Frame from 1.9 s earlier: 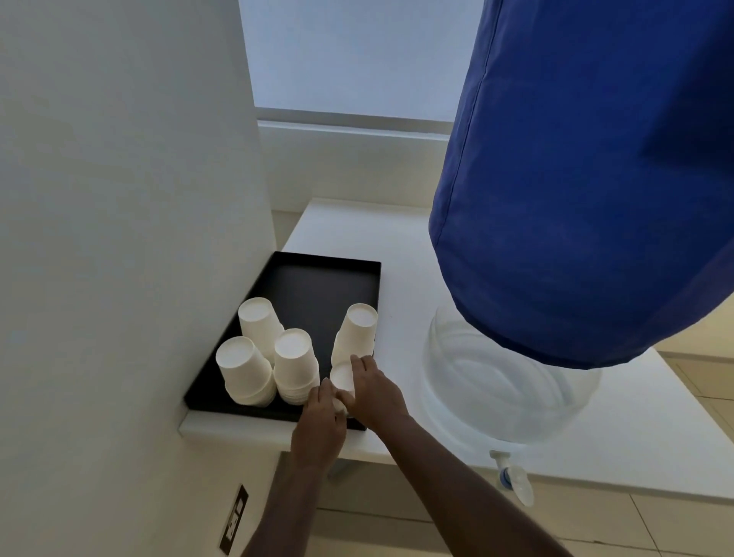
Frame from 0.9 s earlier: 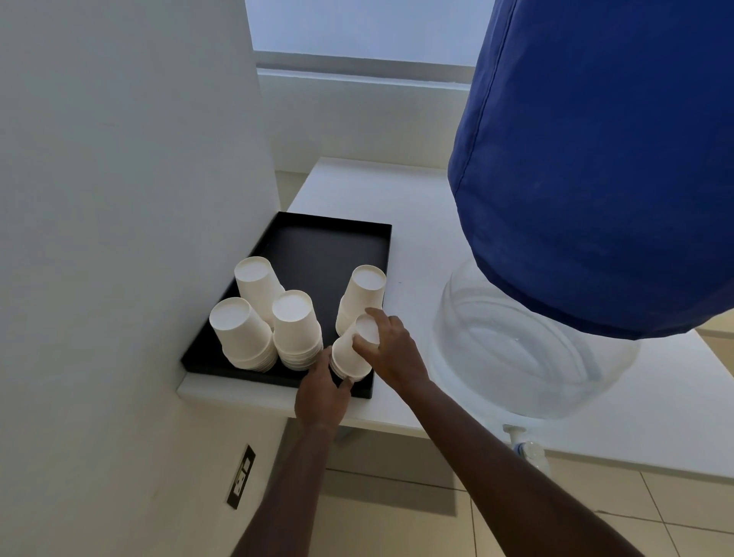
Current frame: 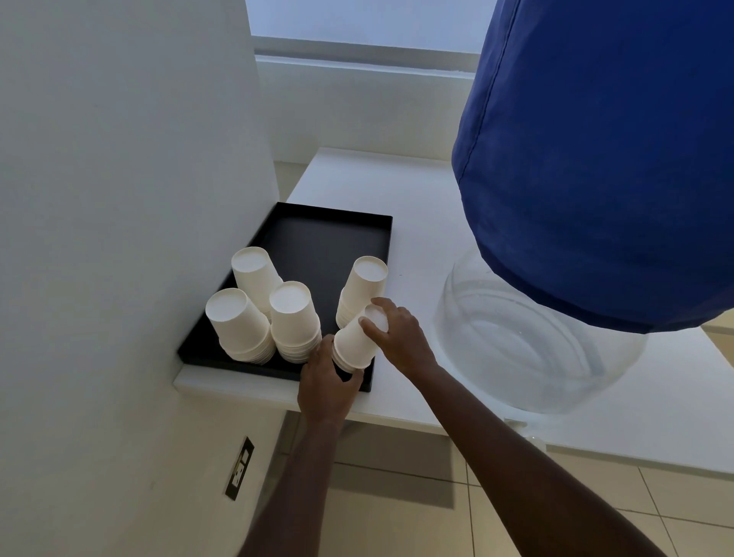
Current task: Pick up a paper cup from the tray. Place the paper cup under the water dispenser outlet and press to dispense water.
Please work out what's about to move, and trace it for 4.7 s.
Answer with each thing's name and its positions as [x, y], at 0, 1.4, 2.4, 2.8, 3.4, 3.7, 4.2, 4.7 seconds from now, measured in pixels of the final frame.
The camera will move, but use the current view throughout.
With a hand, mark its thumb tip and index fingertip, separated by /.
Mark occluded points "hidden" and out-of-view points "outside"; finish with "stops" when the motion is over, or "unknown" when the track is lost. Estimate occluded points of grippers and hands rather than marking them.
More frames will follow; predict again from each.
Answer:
white paper cup: [361, 334] [371, 313] [420, 383] [473, 496] [539, 472] [539, 471] [534, 469] [531, 471]
left hand: [363, 367]/[333, 335] [338, 364]/[331, 340] [402, 352]/[407, 360] [495, 431]/[482, 448] [550, 469]/[538, 418] [554, 452]/[530, 423] [532, 425]/[525, 422] [529, 432]/[521, 424]
right hand: [361, 317]/[373, 299] [371, 313]/[376, 280] [416, 396]/[434, 367] [447, 486]/[464, 439] [498, 473]/[528, 448] [495, 475]/[528, 441] [492, 479]/[526, 446] [490, 479]/[525, 447]

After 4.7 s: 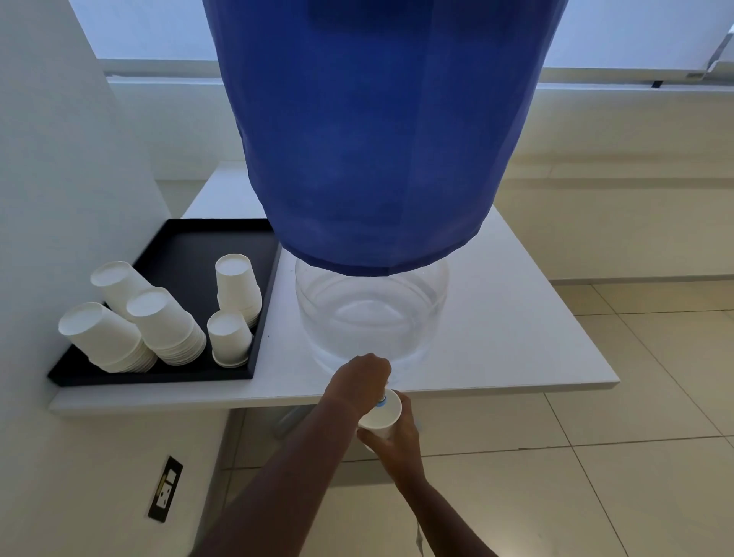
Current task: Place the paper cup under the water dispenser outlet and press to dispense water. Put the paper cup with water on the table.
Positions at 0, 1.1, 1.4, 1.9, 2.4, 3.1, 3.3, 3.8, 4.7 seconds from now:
white paper cup: [382, 415] [379, 414] [378, 413] [380, 415] [379, 415] [379, 417] [378, 417] [379, 419] [395, 424]
white dispenser tap lever: hidden hidden hidden hidden [378, 379] [378, 378] [377, 378] [378, 380] [381, 397]
left hand: [374, 382]/[372, 378] [378, 375]/[378, 375] [378, 377]/[378, 375] [373, 376]/[377, 374] [369, 372]/[376, 377] [369, 369]/[378, 375] [370, 369]/[377, 375] [372, 368]/[376, 375] [374, 485]/[380, 443]

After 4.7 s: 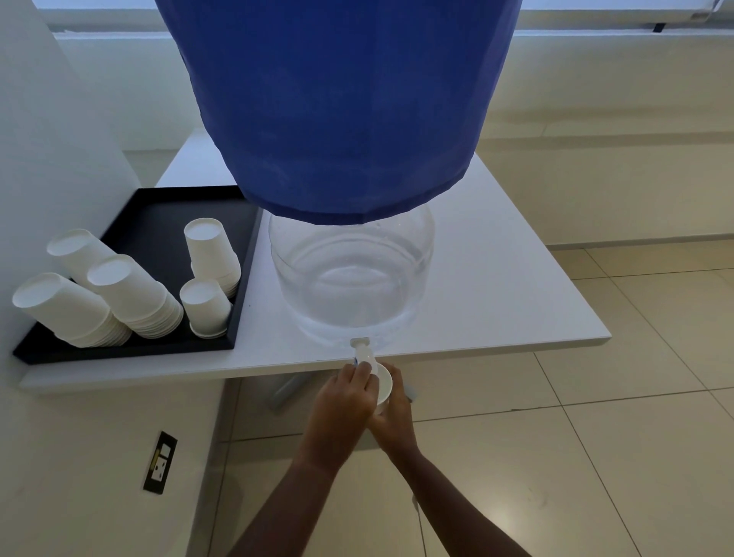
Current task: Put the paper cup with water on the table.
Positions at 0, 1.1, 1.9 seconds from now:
white paper cup: [381, 387] [481, 306] [474, 305]
left hand: [360, 448]/[365, 406] [416, 393]/[415, 360] [464, 356]/[433, 317]
right hand: [347, 400]/[371, 366] [454, 314]/[490, 287] [478, 324]/[500, 304]

